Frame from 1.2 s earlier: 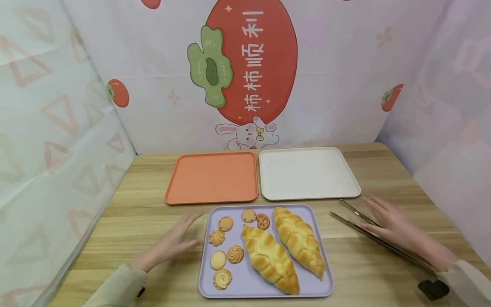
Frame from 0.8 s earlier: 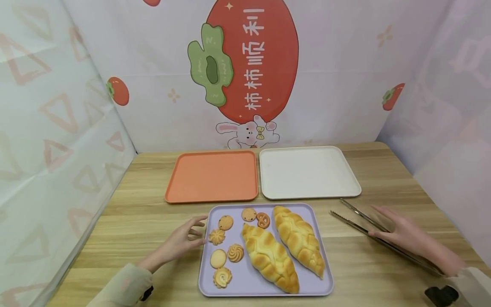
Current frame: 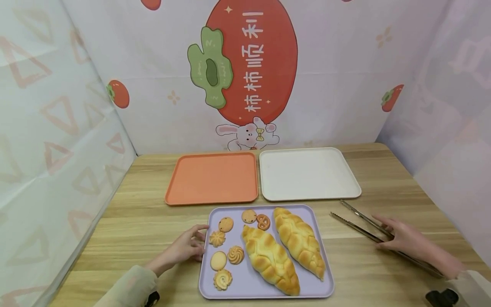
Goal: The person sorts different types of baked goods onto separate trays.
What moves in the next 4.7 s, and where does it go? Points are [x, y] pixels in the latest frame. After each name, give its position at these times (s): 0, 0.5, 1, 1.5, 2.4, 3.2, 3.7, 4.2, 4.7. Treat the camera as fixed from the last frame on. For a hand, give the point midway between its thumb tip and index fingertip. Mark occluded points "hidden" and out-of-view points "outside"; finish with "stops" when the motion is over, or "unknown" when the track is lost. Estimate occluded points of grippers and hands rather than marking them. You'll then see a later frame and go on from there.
metal tongs: [380, 234] [379, 235] [375, 229] [368, 224] [348, 231] [339, 233] [337, 235] [335, 227] [323, 206]
slimmer golden croissant: [299, 241] [299, 241] [299, 241] [299, 241] [299, 241] [299, 241] [300, 242] [297, 234] [287, 211]
right hand: [377, 233] [380, 237] [378, 233] [372, 228] [352, 236] [342, 238] [341, 242] [339, 232] [329, 215]

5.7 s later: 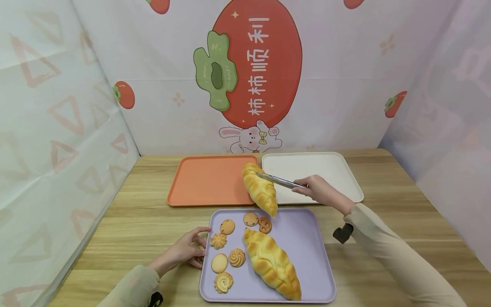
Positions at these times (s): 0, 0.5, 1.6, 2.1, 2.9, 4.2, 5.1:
metal tongs: [292, 184] [276, 176] [267, 173] [269, 170] [278, 178] [297, 213] [309, 230]
slimmer golden croissant: [259, 188] [248, 180] [242, 178] stops
right hand: [293, 189] [278, 182] [267, 179] [270, 175] [279, 181] [298, 218] [311, 234]

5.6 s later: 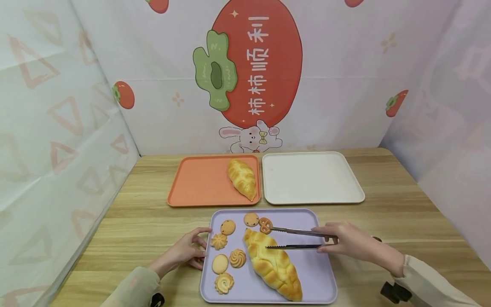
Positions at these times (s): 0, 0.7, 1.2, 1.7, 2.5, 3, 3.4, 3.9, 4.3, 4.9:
metal tongs: [314, 240] [317, 247] [317, 248] [315, 249] [315, 248] [313, 243] [310, 235] [300, 223] [288, 208] [269, 192]
plump golden croissant: [272, 264] [272, 264] [272, 264] [273, 264] [274, 261] [273, 257] [268, 246] [260, 232] [249, 217] [235, 199]
right hand: [315, 244] [319, 249] [318, 252] [317, 256] [317, 254] [316, 248] [312, 239] [303, 226] [291, 213] [272, 195]

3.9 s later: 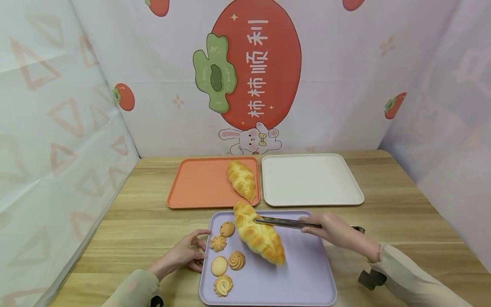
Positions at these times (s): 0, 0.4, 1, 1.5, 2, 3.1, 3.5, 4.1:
metal tongs: [299, 224] [287, 210] [269, 194] [254, 184] [250, 179] [242, 180] stops
plump golden croissant: [259, 234] [248, 218] [234, 201] [221, 189] [219, 184] [214, 185] stops
right hand: [302, 228] [290, 215] [271, 196] [255, 188] [249, 182] [241, 186] stops

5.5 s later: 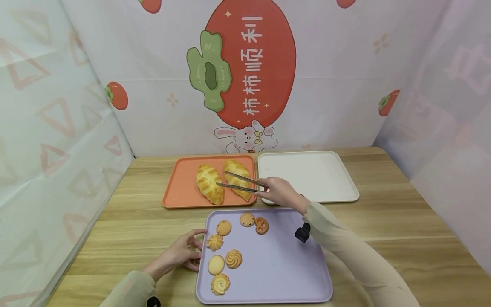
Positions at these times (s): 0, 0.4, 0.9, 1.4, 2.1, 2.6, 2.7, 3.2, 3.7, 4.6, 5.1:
metal tongs: [255, 186] [260, 193] [270, 201] [279, 210] [292, 220] [299, 225] [300, 225] [300, 227] [300, 228] [302, 214] [309, 190]
pretzel-shaped cookie: [261, 226] [261, 226] [261, 226] [261, 226] [261, 226] [261, 226] [261, 226] [261, 226] [262, 225] [263, 209] [275, 183]
right hand: [255, 190] [261, 197] [270, 205] [278, 213] [290, 224] [298, 228] [299, 228] [300, 231] [300, 231] [302, 217] [310, 193]

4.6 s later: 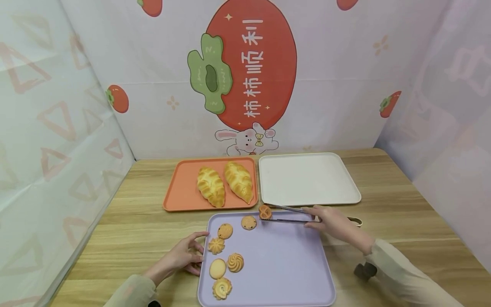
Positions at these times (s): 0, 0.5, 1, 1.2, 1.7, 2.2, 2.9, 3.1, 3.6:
metal tongs: [304, 217] [311, 192] [315, 186] [316, 186] [317, 185] [314, 185] [308, 186] stops
pretzel-shaped cookie: [265, 211] [277, 185] [284, 177] [285, 177] [286, 177] [283, 177] [278, 178] stops
right hand: [304, 220] [311, 196] [315, 189] [316, 187] [317, 187] [314, 188] [308, 188] stops

